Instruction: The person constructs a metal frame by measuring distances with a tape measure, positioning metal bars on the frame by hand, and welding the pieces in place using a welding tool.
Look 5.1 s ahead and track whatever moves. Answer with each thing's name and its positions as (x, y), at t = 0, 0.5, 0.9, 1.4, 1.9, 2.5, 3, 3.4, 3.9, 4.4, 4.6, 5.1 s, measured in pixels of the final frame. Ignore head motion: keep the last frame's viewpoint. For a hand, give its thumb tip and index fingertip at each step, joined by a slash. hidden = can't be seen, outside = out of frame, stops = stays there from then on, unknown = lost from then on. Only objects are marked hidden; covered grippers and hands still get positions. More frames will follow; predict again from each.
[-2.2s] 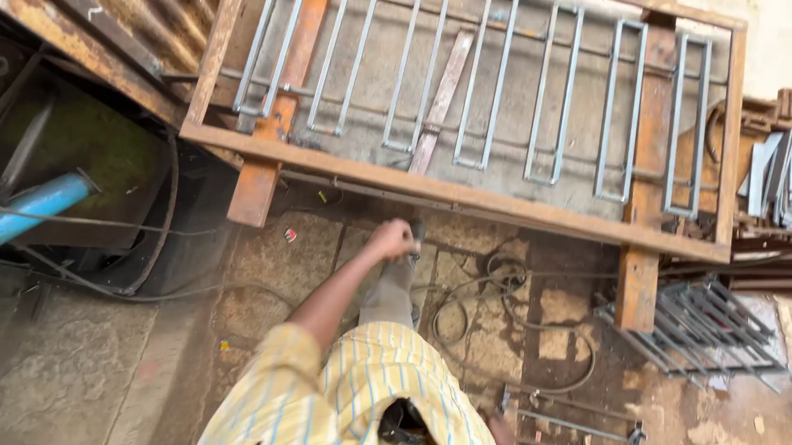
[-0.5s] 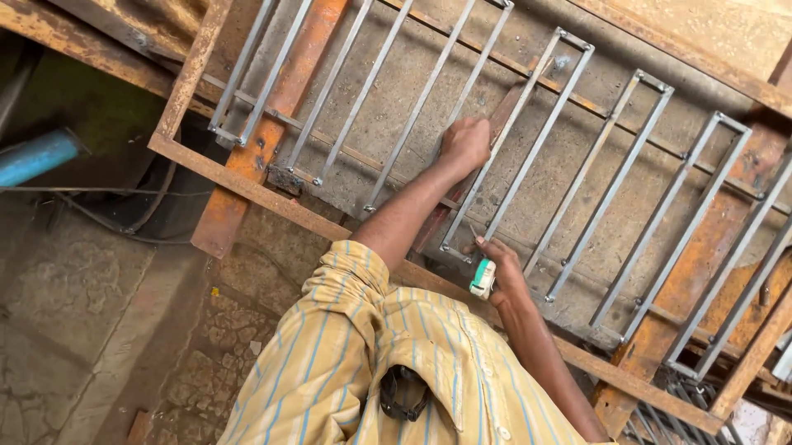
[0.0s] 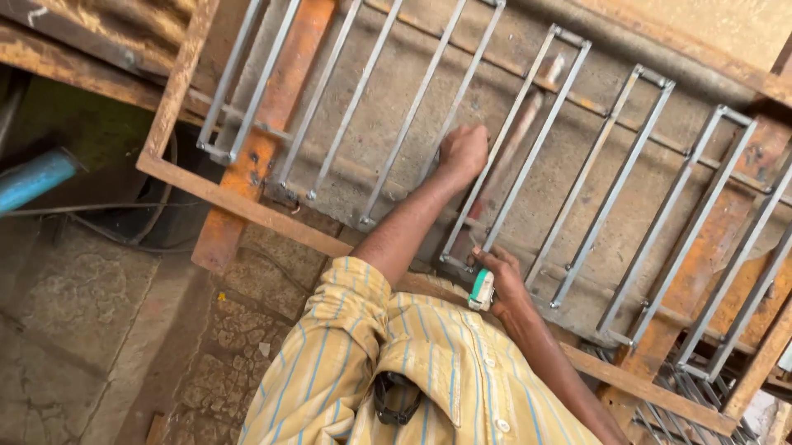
rusty white-painted square tube: (507, 156) (514, 162) (514, 162) (509, 154) (512, 151) (508, 141) (511, 154) (494, 184) stops
white and green tape measure: (481, 289) (485, 288) (485, 286) (491, 284) (482, 294) (486, 299) (479, 305) (485, 339) (504, 358) (505, 400) (500, 421) outside
dark safety glasses: (396, 398) (396, 398) (396, 398) (396, 398) (396, 398) (396, 398) (396, 398) (396, 398) (396, 398) (396, 398) (396, 398) (384, 433)
left hand: (480, 138)/(479, 145) (447, 246)/(436, 237) (460, 282)/(431, 251) (450, 271)/(431, 253) (443, 267)/(432, 259) (426, 263)/(424, 251) (447, 280)/(432, 272) (440, 283)/(427, 275) (439, 286)/(425, 278) (431, 333)/(424, 286) (420, 339)/(416, 296) outside
right hand: (477, 249)/(475, 250) (480, 252)/(476, 249) (484, 253)/(482, 246) (488, 248)/(478, 245) (479, 255)/(471, 252) (481, 262)/(475, 256) (481, 264)/(476, 263) (485, 298)/(493, 287) (534, 350)/(512, 336) (521, 399)/(512, 382) (523, 406)/(512, 398) (516, 443)/(512, 430)

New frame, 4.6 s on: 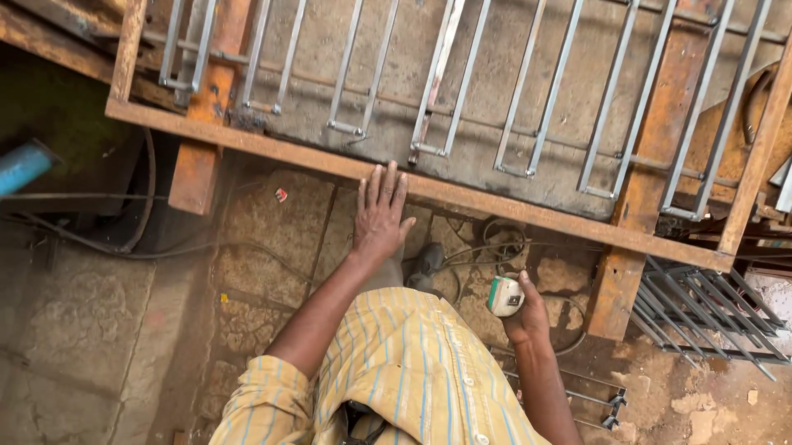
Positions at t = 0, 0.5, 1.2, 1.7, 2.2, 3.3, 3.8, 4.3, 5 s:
white and green tape measure: (505, 297) (516, 322) (391, 387) (429, 400) (461, 410) hidden hidden outside (747, 218)
dark safety glasses: (360, 423) (374, 379) (395, 310) (405, 272) (419, 307) hidden hidden hidden hidden
left hand: (414, 223)/(402, 175) outside (296, 341)/(322, 341) (353, 330)/(371, 292) (383, 357)/(386, 332) unknown
right hand: (523, 275)/(512, 274) (518, 285)/(512, 278) (382, 364)/(390, 327) (395, 338)/(407, 329) (426, 409)/(434, 393) unknown

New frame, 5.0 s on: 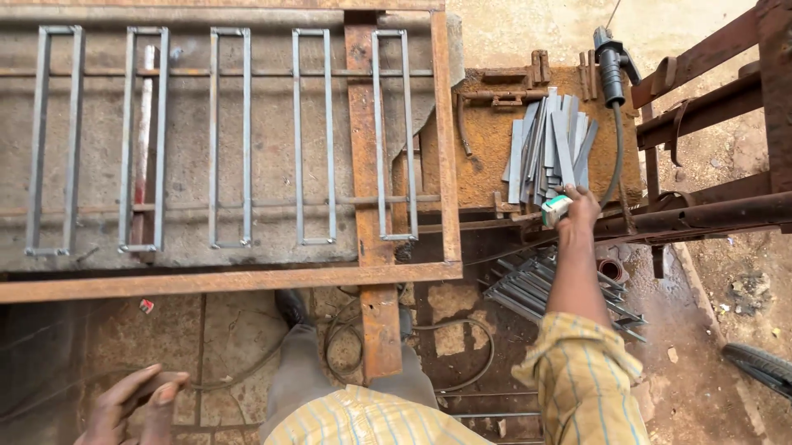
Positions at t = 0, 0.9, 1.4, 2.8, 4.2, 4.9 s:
white and green tape measure: (556, 209) (387, 256) (349, 130) (340, 71) (396, 63) (403, 59)
flat grey metal strip: hidden (321, 247) (312, 156) (295, 81) (302, 89) (300, 88)
left hand: (171, 386)/(158, 373) (264, 264)/(281, 235) (290, 210)/(297, 181) (296, 126)/(295, 120) (301, 134)/(297, 124) (298, 132)/(298, 125)
right hand: (566, 189)/(571, 187) (380, 208)/(378, 205) (329, 89)/(329, 96) (349, 52)/(338, 59) (389, 76)/(385, 70) (391, 73)/(390, 67)

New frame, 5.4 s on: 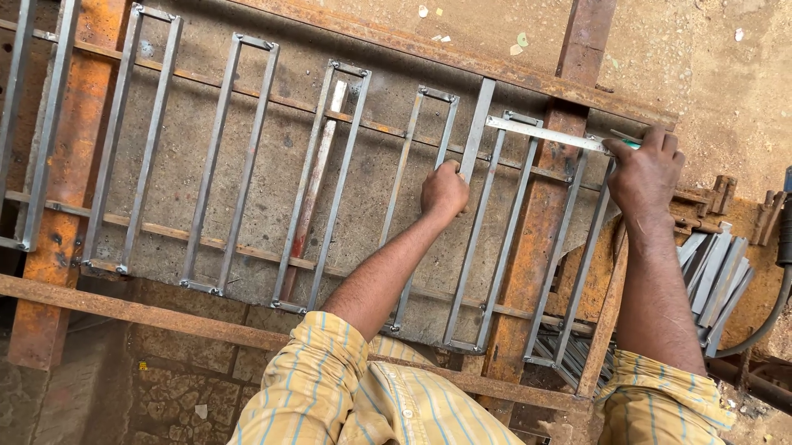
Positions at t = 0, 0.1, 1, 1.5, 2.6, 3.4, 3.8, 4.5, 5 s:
white and green tape measure: (625, 146) (626, 145) (594, 136) (591, 134) (594, 131) (578, 180) (580, 179) (634, 281) (637, 279)
flat grey metal strip: (476, 130) (477, 130) (475, 127) (474, 127) (476, 129) (476, 127) (475, 126) (463, 123) (463, 121)
blue and black welding electrode holder: (786, 220) (786, 220) (786, 220) (786, 220) (786, 220) (786, 220) (786, 220) (786, 220) outside
right hand: (626, 157)/(609, 148) (624, 158)/(609, 147) (591, 149)/(576, 136) (564, 148)/(573, 132) (567, 150)/(574, 134) (572, 192)/(558, 181) (574, 191)/(561, 180) (645, 283)/(658, 258) (786, 226)/outside

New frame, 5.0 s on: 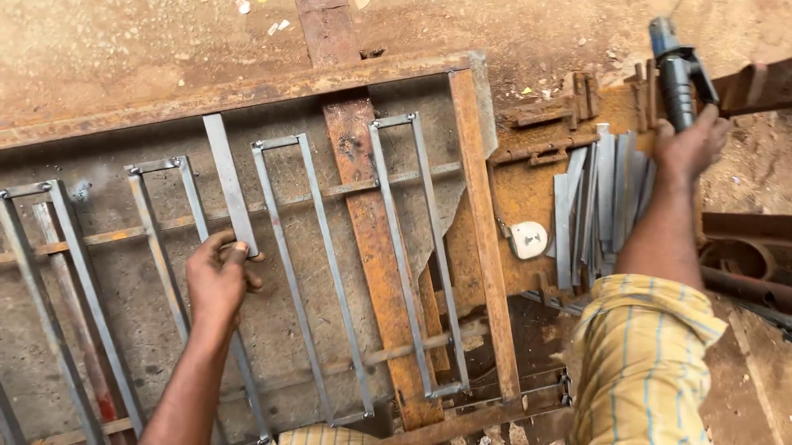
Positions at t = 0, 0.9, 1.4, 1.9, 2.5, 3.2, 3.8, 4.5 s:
flat grey metal strip: (231, 185) (246, 195) (275, 184) (273, 179) (277, 175) (269, 179) (265, 171) (276, 187)
blue and black welding electrode holder: (677, 77) (734, 235) hidden hidden (371, 239) (369, 228) (465, 267) (566, 369)
left hand: (240, 251)/(239, 239) (260, 247)/(259, 238) (281, 237)/(281, 223) (285, 237)/(277, 218) (293, 238)/(289, 222) (287, 237)/(290, 232) (281, 229)/(283, 219) (273, 208)/(266, 194)
right hand: (659, 128)/(705, 105) (719, 267)/(719, 269) unknown

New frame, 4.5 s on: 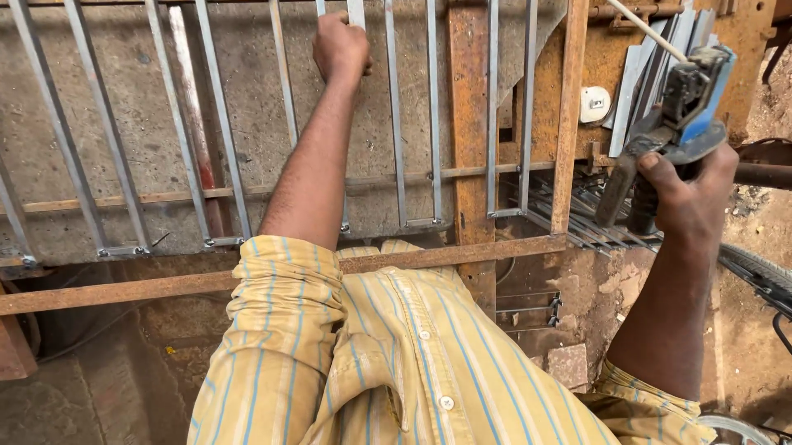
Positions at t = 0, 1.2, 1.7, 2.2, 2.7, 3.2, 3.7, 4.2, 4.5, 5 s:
flat grey metal strip: (356, 12) outside outside (343, 14) (340, 8) (341, 7) (340, 7) (341, 3) stops
blue and black welding electrode holder: (678, 130) outside (699, 272) (586, 351) (583, 342) (598, 349) (555, 347) (568, 343) (558, 344) (588, 344)
left hand: (352, 35)/(344, 22) (357, 53)/(348, 36) (347, 38)/(354, 27) (338, 32)/(334, 17) (331, 28)/(329, 15) (332, 28)/(325, 12) (329, 27)/(324, 10) (331, 24)/(329, 10) stops
right hand: (647, 159)/(659, 135) (556, 13)/(581, 11) (674, 282)/(681, 260) (568, 372)/(580, 356) (567, 362)/(573, 350) (621, 338)/(578, 322) (541, 367)/(570, 327) (559, 359)/(566, 338) (547, 366)/(570, 331) (597, 348)/(574, 337)

